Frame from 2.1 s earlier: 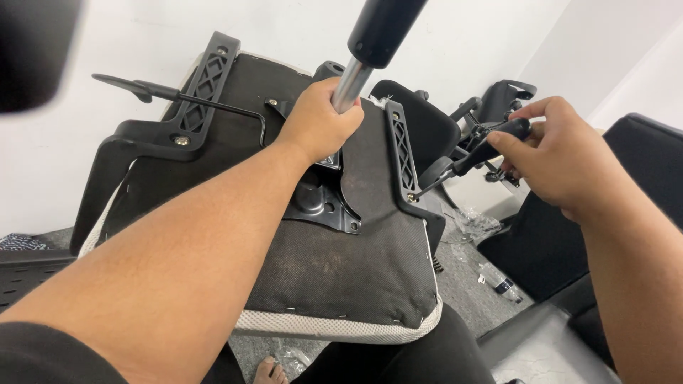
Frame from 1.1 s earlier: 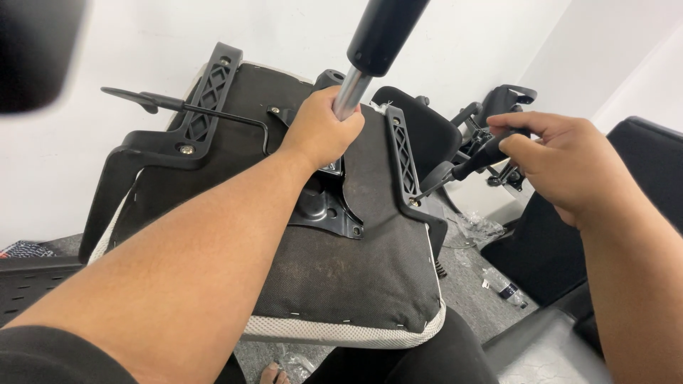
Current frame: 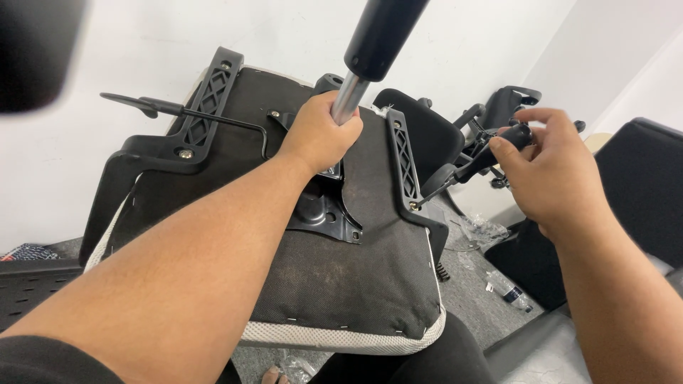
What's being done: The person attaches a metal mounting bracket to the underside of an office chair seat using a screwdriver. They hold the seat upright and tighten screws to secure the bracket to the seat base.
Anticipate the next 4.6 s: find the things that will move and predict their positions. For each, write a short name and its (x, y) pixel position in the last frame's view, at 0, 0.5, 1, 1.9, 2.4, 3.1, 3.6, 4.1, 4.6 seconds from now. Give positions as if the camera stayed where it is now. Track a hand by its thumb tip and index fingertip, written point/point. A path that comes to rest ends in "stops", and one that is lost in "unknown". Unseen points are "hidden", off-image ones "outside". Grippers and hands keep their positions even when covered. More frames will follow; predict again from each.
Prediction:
right hand: (497, 148)/(515, 131) (505, 148)/(508, 124) (521, 157)/(518, 126) (499, 140)/(521, 123) (496, 139)/(513, 114) (485, 144)/(505, 131) (498, 143)/(499, 111) (504, 140)/(512, 114) (499, 152)/(532, 128)

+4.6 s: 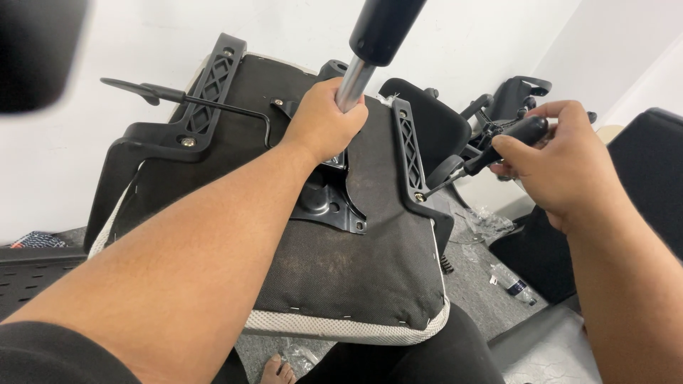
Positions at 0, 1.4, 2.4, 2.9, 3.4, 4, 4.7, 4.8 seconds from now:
black-handled screwdriver: (486, 158) (481, 152) (479, 150) (473, 149) (477, 154) (481, 156) (483, 164) (483, 163)
right hand: (505, 142)/(540, 118) (516, 135)/(522, 95) (499, 132)/(537, 101) (490, 130)/(526, 114) (512, 135)/(526, 106) (513, 139)/(526, 112) (507, 145)/(526, 125) (501, 147)/(527, 126)

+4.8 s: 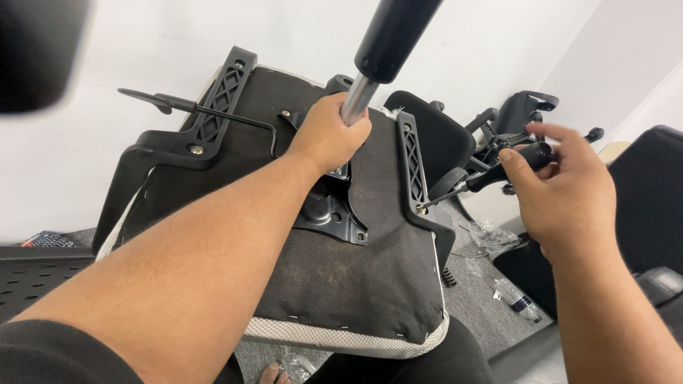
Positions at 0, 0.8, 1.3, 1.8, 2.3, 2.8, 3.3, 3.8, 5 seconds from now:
black-handled screwdriver: (489, 177) (489, 173) (489, 174) (488, 168) (487, 170) (486, 173) (487, 172) (490, 172) (532, 180)
right hand: (507, 161)/(534, 141) (518, 150)/(546, 136) (506, 156)/(533, 138) (520, 164)/(533, 127) (518, 152)/(536, 128) (504, 155)/(529, 136) (514, 166)/(537, 126) (521, 171)/(539, 134) (575, 131)/(584, 121)

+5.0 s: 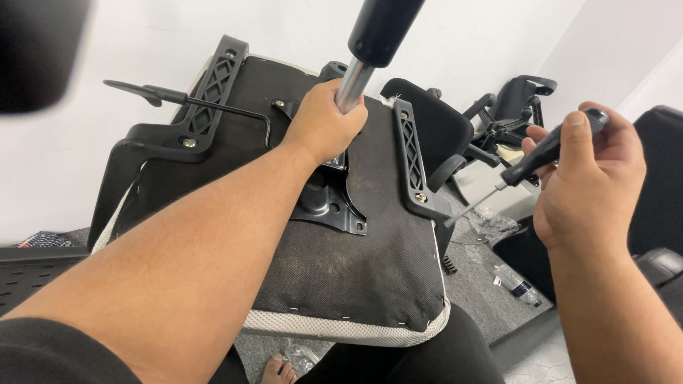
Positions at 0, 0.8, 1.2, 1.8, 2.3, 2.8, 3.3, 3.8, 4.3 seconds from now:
black-handled screwdriver: (529, 164) (518, 164) (448, 182) (436, 187) (444, 184) (478, 200) (510, 152) (497, 157) (481, 147)
right hand: (573, 112)/(581, 102) (553, 126)/(571, 120) (426, 195)/(441, 192) (420, 199)/(434, 198) (426, 195)/(429, 193) (457, 160)/(466, 168) (542, 117)/(541, 117) (523, 123)/(523, 129) (504, 124)/(519, 98)

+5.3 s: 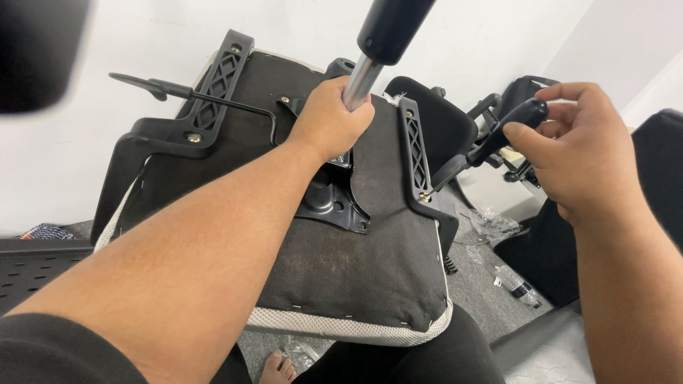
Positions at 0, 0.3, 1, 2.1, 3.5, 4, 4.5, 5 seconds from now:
black-handled screwdriver: (490, 147) (490, 150) (489, 152) (492, 156) (491, 161) (490, 166) (492, 161) (492, 153)
right hand: (512, 125)/(544, 98) (506, 126)/(518, 113) (508, 125)/(526, 104) (518, 136)/(539, 111) (514, 132)/(545, 116) (512, 147)/(524, 138) (514, 142)/(522, 137) (523, 142)/(525, 110)

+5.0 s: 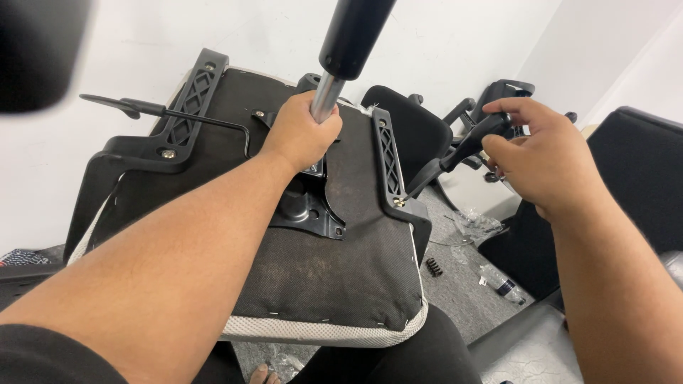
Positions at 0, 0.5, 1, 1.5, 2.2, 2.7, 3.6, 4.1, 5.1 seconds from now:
black-handled screwdriver: (460, 155) (460, 157) (457, 157) (453, 156) (426, 190) (419, 193) (459, 216) (467, 228) (476, 246)
metal screw: (399, 202) (399, 200) (397, 200) (398, 201) (400, 201) (402, 200) (406, 182) (415, 189) (425, 202)
right hand: (486, 143)/(487, 112) (486, 150)/(480, 125) (473, 135)/(496, 120) (474, 155)/(473, 124) (403, 197)/(405, 190) (409, 206)/(409, 198) (413, 186)/(413, 181) (419, 185)/(421, 185) (431, 201)/(432, 199)

